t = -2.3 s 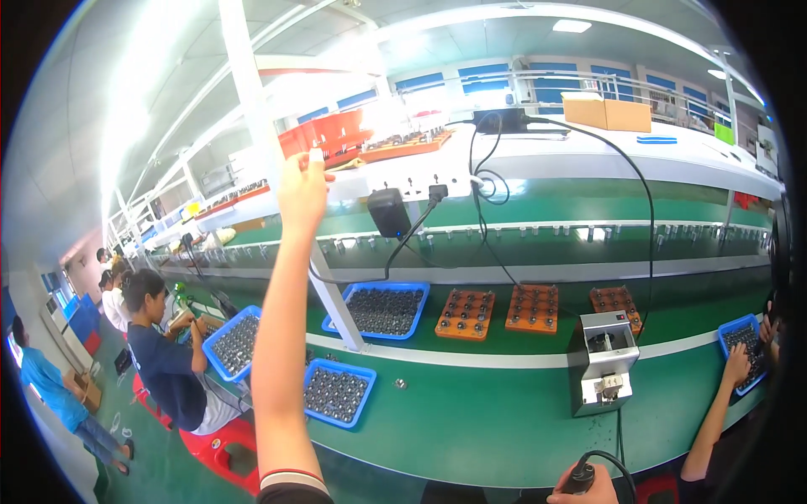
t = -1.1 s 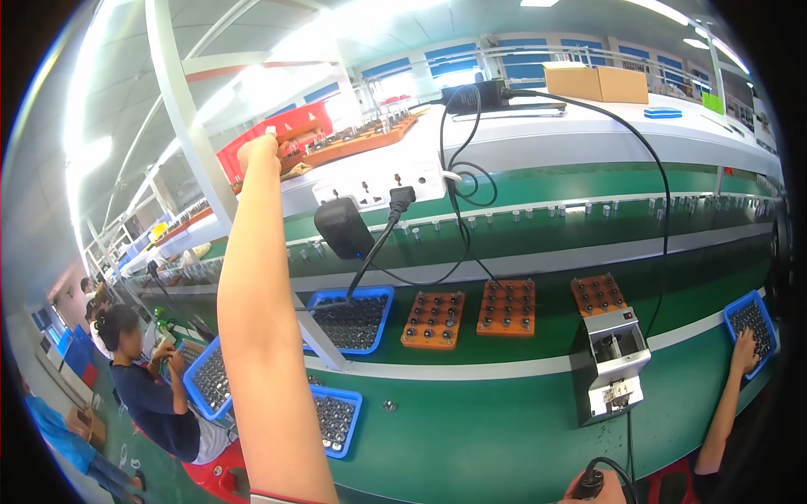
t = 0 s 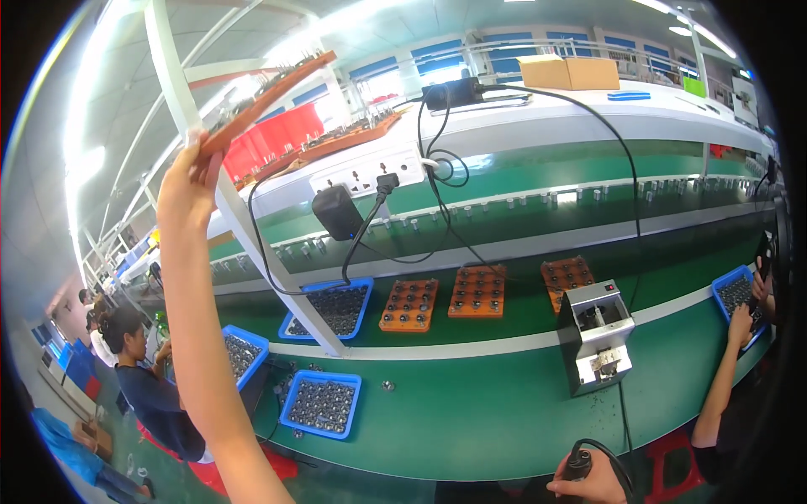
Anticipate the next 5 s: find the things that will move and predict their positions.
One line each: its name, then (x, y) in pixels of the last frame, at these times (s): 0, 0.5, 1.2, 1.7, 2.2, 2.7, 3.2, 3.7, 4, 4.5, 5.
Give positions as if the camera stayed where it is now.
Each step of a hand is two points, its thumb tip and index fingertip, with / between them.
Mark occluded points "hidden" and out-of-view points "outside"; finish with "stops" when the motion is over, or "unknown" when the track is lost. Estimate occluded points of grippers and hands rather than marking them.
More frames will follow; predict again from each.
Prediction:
orange fixture board with round metal parts: (265, 101) (435, 448) (486, 444) (482, 433) (444, 439) (489, 444) (484, 440) (501, 432) (510, 430) stops
black corded electric screwdriver: (576, 467) (575, 480) (559, 468) (559, 448) (571, 456) (580, 464) (571, 450) (576, 419) (602, 438) (683, 443) (698, 328)
left hand: (193, 139)/(203, 138) (312, 471)/(326, 467) (433, 443)/(433, 438) (436, 430)/(430, 406) (417, 475)/(397, 467) (463, 502)/(465, 489) (435, 440)/(427, 419) (476, 479)/(446, 441) outside/(566, 482) (626, 475)/(645, 447) (565, 487)/(585, 469)
right hand: (551, 486)/(559, 473) outside/(551, 461) (539, 490)/(542, 437) (541, 470)/(539, 429) (555, 479)/(545, 438) (559, 484)/(562, 439) (556, 471)/(553, 427) (564, 421)/(558, 388) (595, 459)/(588, 432) (658, 447)/(682, 427) (687, 337)/(693, 313)

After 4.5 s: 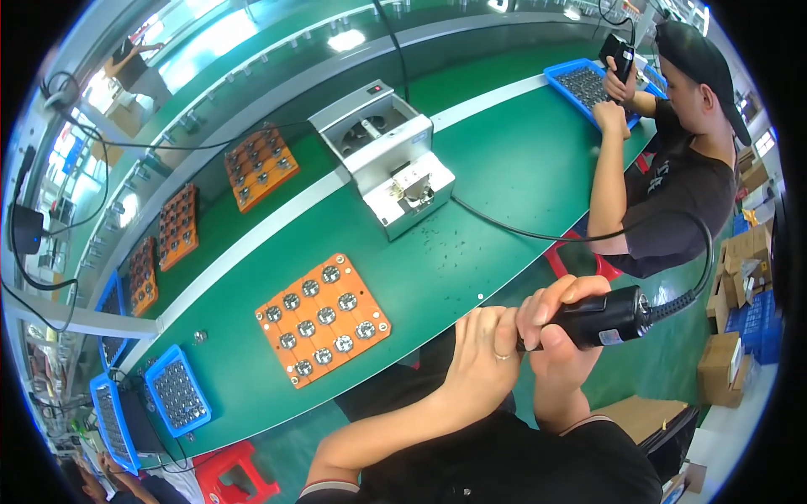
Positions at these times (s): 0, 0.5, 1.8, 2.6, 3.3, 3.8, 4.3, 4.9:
black corded electric screwdriver: (580, 323) (549, 130) (466, 106) (462, 136) (486, 124) (474, 98) (471, 103) (508, 97)
left hand: (508, 340)/(517, 310) (437, 363)/(446, 341) (437, 362)/(446, 342) (327, 317)/(327, 292) (347, 292)/(339, 275) (341, 289)/(337, 276) stops
right hand: (534, 335)/(569, 293) (527, 151)/(529, 103) (421, 136)/(431, 101) (466, 108)/(458, 96) (508, 111)/(502, 82) (461, 105)/(472, 80) (461, 111)/(476, 86) (552, 57)/(541, 54)

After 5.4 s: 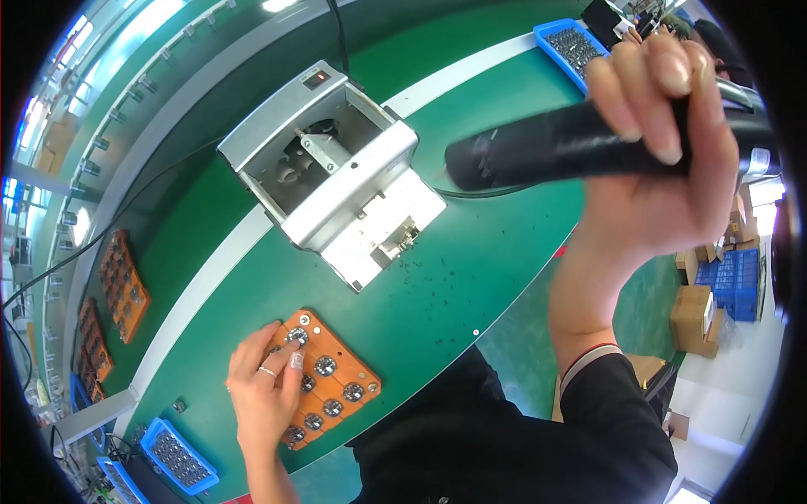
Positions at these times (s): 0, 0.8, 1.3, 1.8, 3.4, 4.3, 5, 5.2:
black corded electric screwdriver: (612, 141) (563, 183) (563, 174) (560, 171) (529, 149) (406, 286) (267, 334) (264, 337)
right hand: (722, 111)/(705, 83) (515, 191)/(544, 122) (479, 208)/(518, 135) (530, 183)/(545, 85) (426, 176)/(453, 109) (414, 238)/(402, 184) (263, 334)/(255, 293) (261, 337)/(251, 299)

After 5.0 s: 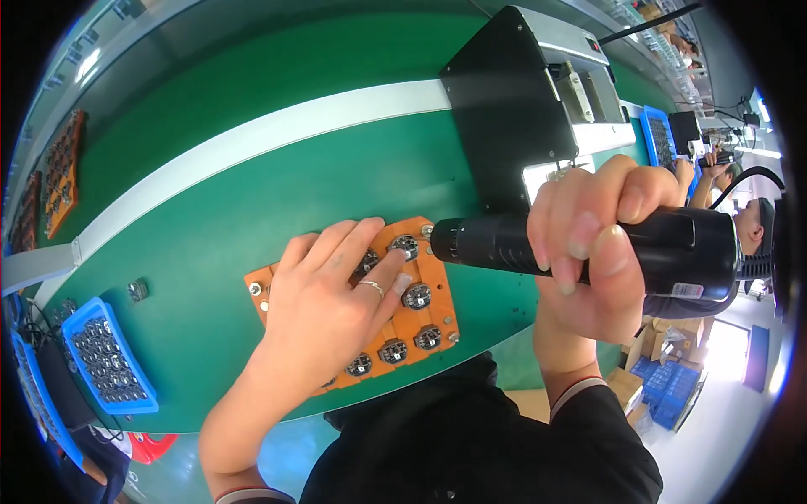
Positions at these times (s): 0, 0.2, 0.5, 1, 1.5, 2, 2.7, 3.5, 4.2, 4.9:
black corded electric screwdriver: (593, 247) (589, 249) (586, 252) (597, 269) (722, 308) (744, 285) (742, 250) (609, 338) (586, 365) (556, 394)
left hand: (393, 280)/(391, 256) (391, 279)/(392, 256) (390, 279)/(392, 256) (388, 283)/(386, 259) (378, 280)/(381, 259) (358, 272)/(368, 254) (358, 274)/(370, 254) (348, 276)/(380, 255) stops
right hand: (612, 247)/(636, 198) (614, 250)/(637, 202) (595, 252)/(623, 196) (452, 241)/(519, 217) (758, 344)/(769, 299) (735, 268)/(750, 243) (712, 227)/(738, 212) (605, 333)/(646, 282) unknown

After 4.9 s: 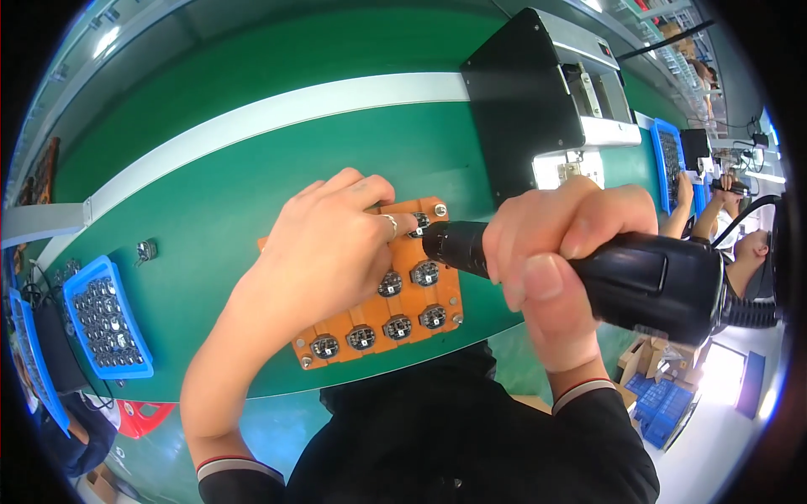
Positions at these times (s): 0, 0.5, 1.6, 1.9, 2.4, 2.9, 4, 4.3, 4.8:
black corded electric screwdriver: (580, 267) (652, 314) (725, 257) (724, 250) (721, 245) (701, 184) (725, 231) (730, 233) (708, 224)
left hand: (368, 243)/(398, 223) (383, 253)/(406, 228) (397, 301)/(404, 279) stops
right hand: (519, 280)/(584, 235) (631, 335)/(670, 277) (723, 238)/(736, 223) (709, 217)/(728, 207) (705, 212)/(724, 206) (676, 156)/(682, 150) (700, 188)/(721, 183) (697, 189)/(722, 186) (716, 192)/(721, 184)

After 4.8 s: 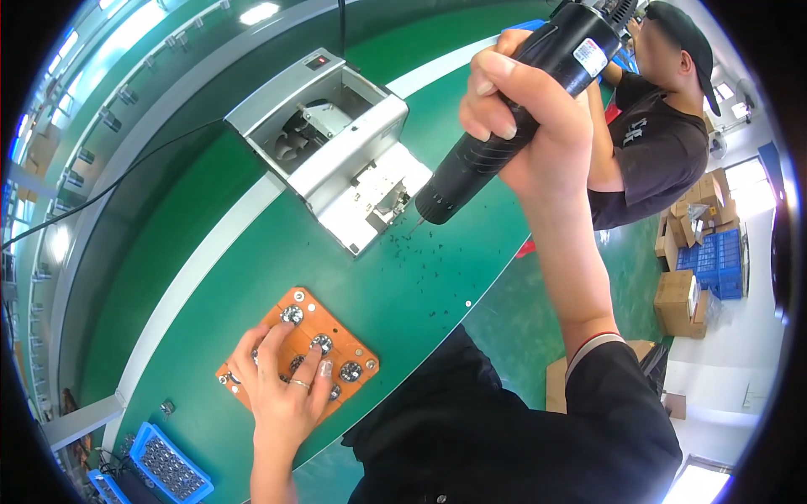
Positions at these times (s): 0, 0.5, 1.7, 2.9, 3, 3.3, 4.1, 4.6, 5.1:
black corded electric screwdriver: (520, 111) (537, 100) (534, 102) (389, 285) (340, 320) (341, 332) (321, 360) (309, 376) (276, 386)
right hand: (493, 67)/(496, 50) (441, 90)/(465, 49) (429, 107)/(459, 60) (394, 265)/(395, 211) (330, 330)/(357, 269) (334, 358)/(360, 292) (311, 385)/(334, 328) (287, 399)/(305, 358) (263, 419)/(279, 330)

